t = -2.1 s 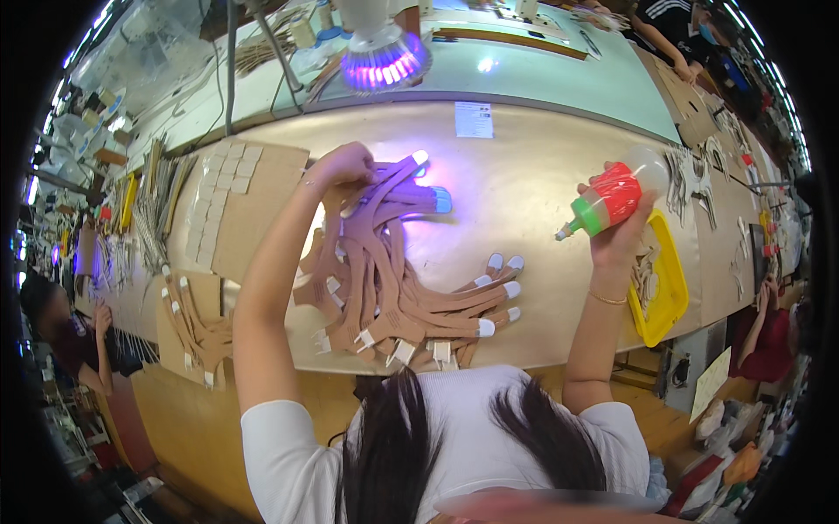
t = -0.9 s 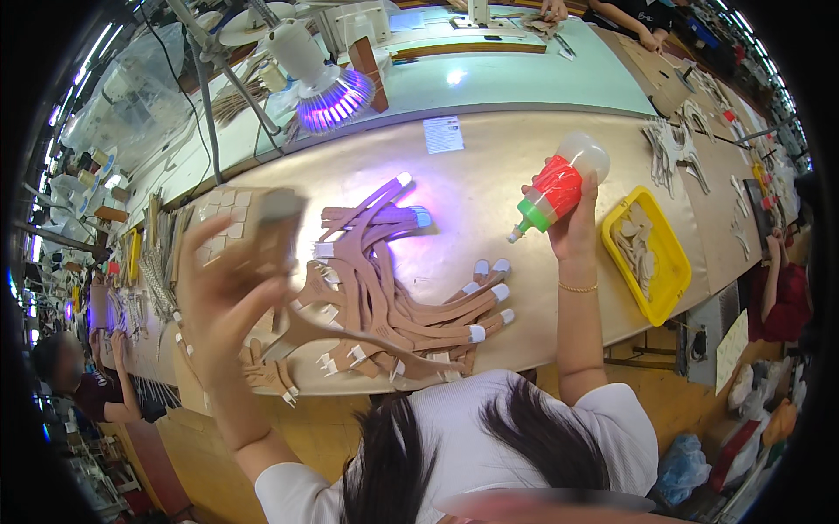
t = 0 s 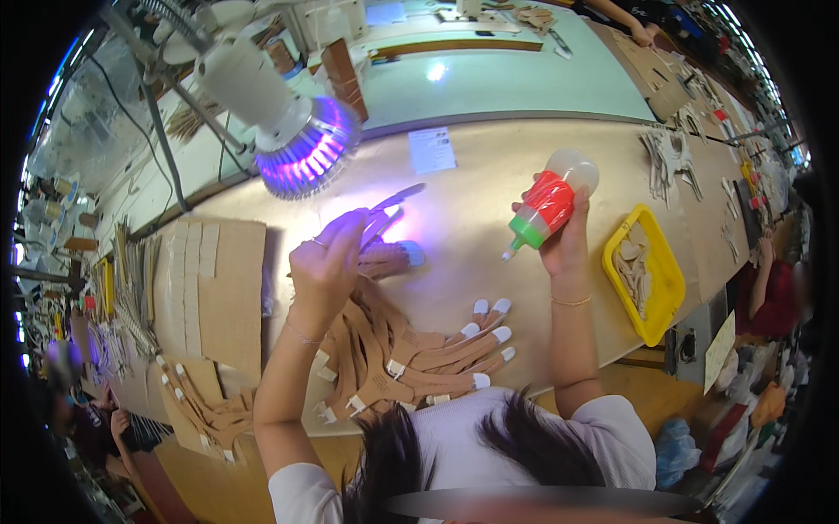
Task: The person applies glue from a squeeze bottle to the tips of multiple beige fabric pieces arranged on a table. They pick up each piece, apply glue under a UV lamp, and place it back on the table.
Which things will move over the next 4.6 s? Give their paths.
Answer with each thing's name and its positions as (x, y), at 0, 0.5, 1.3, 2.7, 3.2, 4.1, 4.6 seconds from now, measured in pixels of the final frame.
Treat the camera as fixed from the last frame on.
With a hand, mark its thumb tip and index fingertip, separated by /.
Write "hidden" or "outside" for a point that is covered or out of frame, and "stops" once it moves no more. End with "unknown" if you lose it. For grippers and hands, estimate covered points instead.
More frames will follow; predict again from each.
squeeze glue bottle with red band and green cap: (551, 202) (543, 197) (489, 148) (403, 141) (412, 147) (428, 149) (430, 145)
beige branched fabric piece with white tip: (343, 262) (316, 285) (325, 283) (340, 289) (334, 289) (334, 296) (334, 299)
left hand: (359, 231)/(362, 210) (355, 261)/(373, 247) (327, 211)/(327, 200) (359, 217)/(367, 197) (352, 218)/(365, 201) (354, 227)/(364, 204) (359, 234)/(367, 208)
right hand: (590, 184)/(543, 175) (577, 179)/(532, 173) (517, 140)/(489, 123) (381, 173)/(390, 133) (393, 180)/(403, 136) (410, 185)/(419, 133) (403, 183)/(418, 131)

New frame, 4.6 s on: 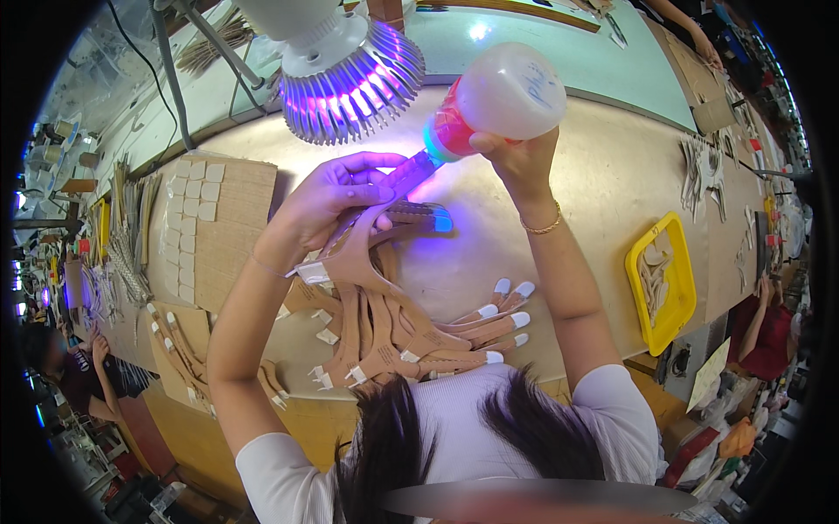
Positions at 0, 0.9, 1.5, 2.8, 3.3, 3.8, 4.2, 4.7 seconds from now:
squeeze glue bottle with red band and green cap: (493, 105) (506, 105) (505, 101) (640, 163) (626, 175) (627, 155) (571, 92) (587, 104)
beige branched fabric piece with white tip: (350, 262) (347, 265) (347, 267) (233, 382) (213, 388) stops
beige branched fabric piece with white tip: (349, 255) (349, 255) (349, 255) (349, 255) (349, 255) (381, 239) (342, 338) (330, 302)
left hand: (385, 191)/(397, 161) (382, 193)/(394, 162) (381, 196)/(396, 167) (194, 354)/(182, 340) (257, 257)/(244, 236) (431, 173)/(416, 167) (426, 273)/(426, 246) (367, 222)/(371, 194)
right hand: (457, 143)/(478, 86) (476, 136)/(491, 86) (488, 138)/(491, 80) (683, 211)/(649, 117) (686, 209)/(625, 124) (673, 169)/(627, 126) (622, 94)/(582, 81) (611, 87)/(571, 82)

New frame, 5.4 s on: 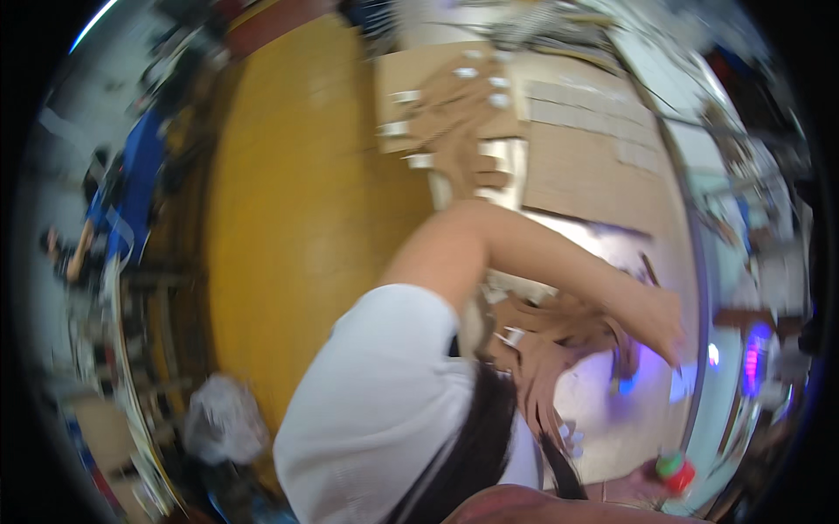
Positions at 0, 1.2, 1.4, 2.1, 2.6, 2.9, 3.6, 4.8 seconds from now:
squeeze glue bottle with red band and green cap: (676, 473) (655, 477) (654, 477) (680, 461) (698, 444) (696, 443) (705, 434) (689, 459)
beige branched fabric piece with white tip: (611, 322) (638, 324) (637, 323) (631, 325) (628, 324) (629, 325) (626, 319) (631, 336)
left hand: (653, 352)/(663, 354) (649, 343)/(663, 355) (647, 339)/(661, 353) (667, 355)/(674, 350) (661, 359)/(667, 352) (660, 361)/(667, 355) (661, 355)/(667, 349) (648, 366)/(666, 380)
right hand: (684, 494)/(689, 464) (661, 503)/(669, 470) (659, 502)/(667, 468) (682, 491)/(693, 450) (698, 471)/(706, 431) (697, 470)/(706, 431) (704, 464)/(714, 425) (686, 498)/(704, 446)

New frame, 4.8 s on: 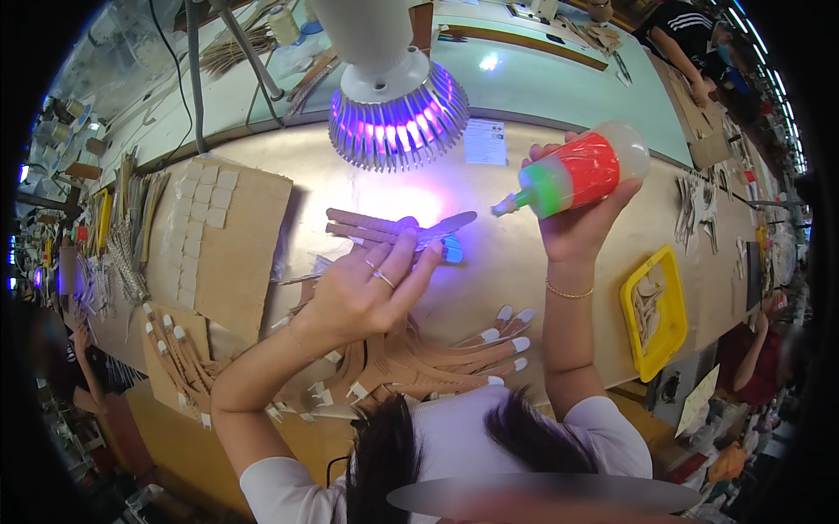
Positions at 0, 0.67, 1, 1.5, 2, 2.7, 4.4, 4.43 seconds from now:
squeeze glue bottle with red band and green cap: (582, 170) (511, 150) (503, 151) (506, 159) (508, 161) (524, 156) (561, 155) (563, 154)
beige branched fabric piece with white tip: (358, 299) (363, 274) (361, 275) (361, 276) (365, 278) (364, 280) (370, 291) (370, 292)
left hand: (408, 263)/(431, 240) (424, 211)/(428, 193) (425, 209)/(428, 190) (419, 202)/(421, 186) (424, 208)/(426, 193) (422, 212)/(423, 194) (433, 227)/(433, 203) (434, 227)/(434, 203)
right hand: (644, 184)/(574, 135) (491, 187)/(506, 128) (475, 193)/(493, 132) (480, 198)/(506, 128) (481, 198)/(509, 134) (493, 198)/(514, 138) (585, 174)/(557, 122) (578, 178)/(555, 123)

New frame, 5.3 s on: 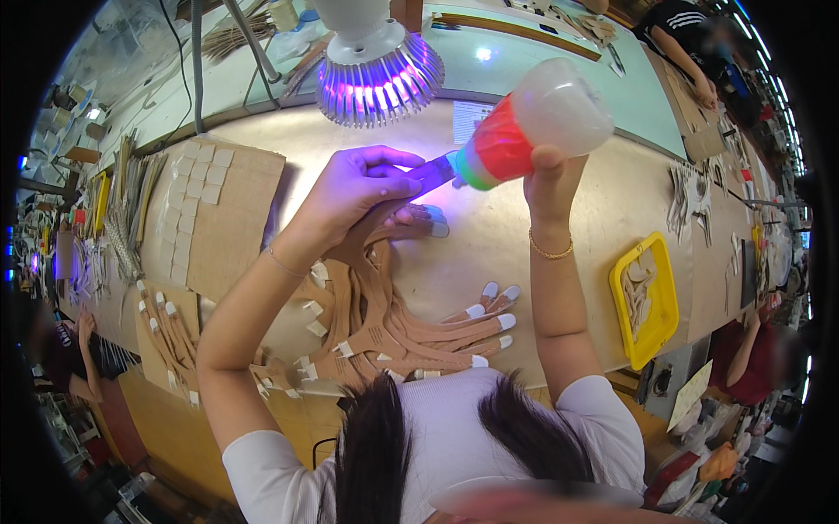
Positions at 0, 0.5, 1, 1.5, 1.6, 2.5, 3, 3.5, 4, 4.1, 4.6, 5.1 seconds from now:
squeeze glue bottle with red band and green cap: (530, 126) (591, 170) (591, 206) (594, 214) (594, 215) (627, 243) (608, 220) (581, 171) (587, 168) (585, 165) (515, 133) (491, 127)
beige branched fabric piece with white tip: (351, 252) (310, 392) (200, 407) (220, 362) (220, 361) (189, 365) stops
left hand: (414, 184)/(418, 166) (326, 352)/(296, 302) (124, 384)/(113, 369) (181, 335)/(171, 332) (179, 337)/(168, 335) (413, 236)/(417, 212) (388, 221)/(388, 206) (415, 197)/(407, 179) (395, 221)/(405, 216) (394, 222)/(403, 218) (417, 183)/(416, 172) (427, 178)/(422, 172)
right hand: (522, 156)/(523, 98) (640, 184)/(577, 127) (650, 227)/(581, 154) (652, 236)/(582, 166) (654, 235)/(582, 166) (674, 254)/(618, 207) (658, 227)/(597, 186) (624, 214)/(588, 130) (634, 196)/(583, 130) (632, 191)/(580, 127) (507, 159)/(515, 116) (462, 155)/(476, 116)

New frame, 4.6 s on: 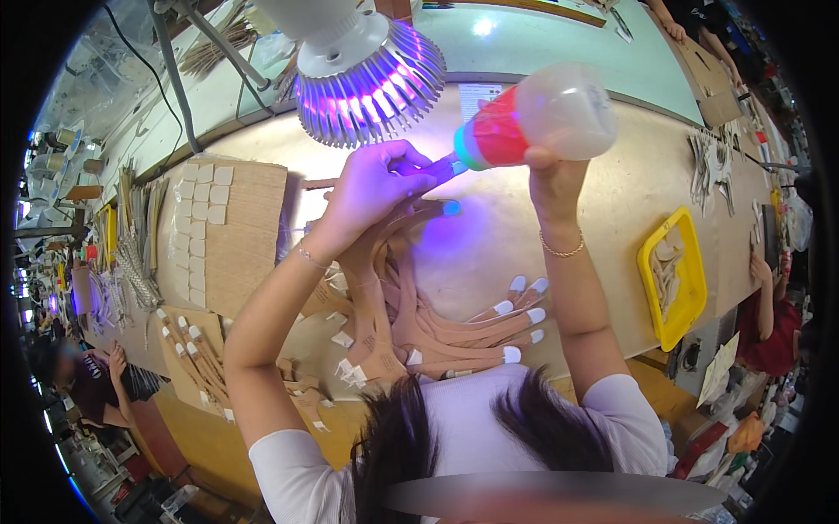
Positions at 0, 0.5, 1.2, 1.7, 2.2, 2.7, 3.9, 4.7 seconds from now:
squeeze glue bottle with red band and green cap: (532, 122) (506, 120) (516, 133) (523, 128) (533, 121) (540, 117) (532, 117) (558, 132)
right hand: (528, 156)/(529, 100) (476, 157)/(487, 106) (485, 174)/(506, 114) (496, 163)/(510, 108) (508, 157)/(522, 99) (533, 144)/(534, 95) (519, 163)/(517, 96) (557, 173)/(573, 97)

